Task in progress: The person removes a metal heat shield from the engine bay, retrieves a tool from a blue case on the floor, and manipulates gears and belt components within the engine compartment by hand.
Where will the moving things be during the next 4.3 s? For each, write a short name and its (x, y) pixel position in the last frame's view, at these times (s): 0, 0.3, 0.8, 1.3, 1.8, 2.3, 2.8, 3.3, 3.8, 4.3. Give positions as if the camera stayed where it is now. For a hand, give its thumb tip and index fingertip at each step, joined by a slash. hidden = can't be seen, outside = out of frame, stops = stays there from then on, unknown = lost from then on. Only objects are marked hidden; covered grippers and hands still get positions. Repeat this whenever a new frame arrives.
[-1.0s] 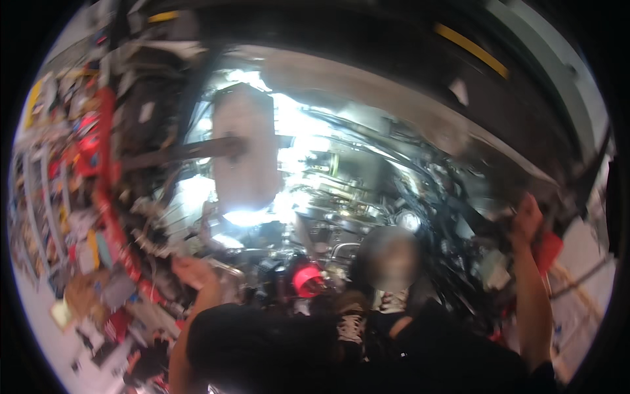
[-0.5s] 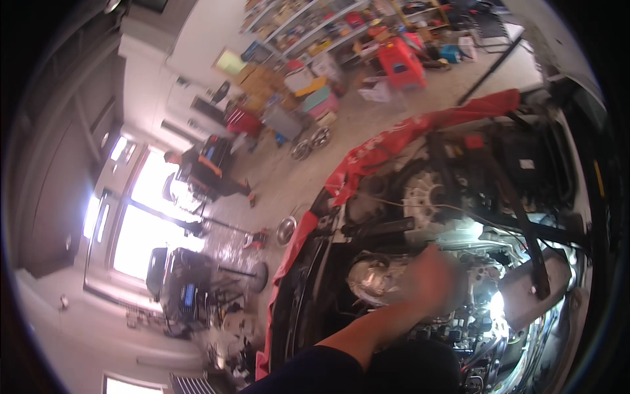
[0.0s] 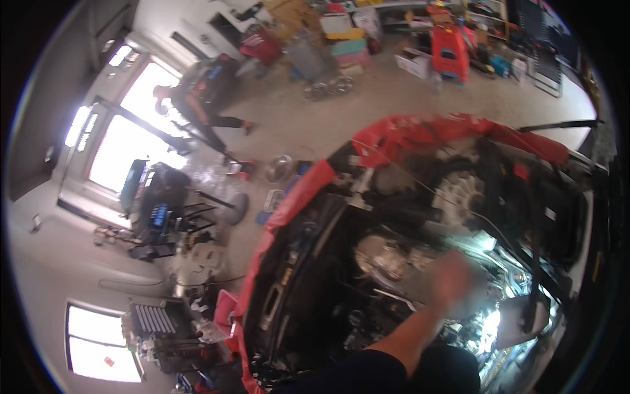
left hand: (467, 276)/(463, 257) (466, 267)/(462, 251) (450, 254)/(450, 241) (444, 239)/(442, 227) (445, 237)/(443, 226) (443, 234)/(442, 223) (440, 236)/(441, 224) (439, 236)/(440, 224) (453, 252)/(455, 235) (452, 251)/(455, 235)

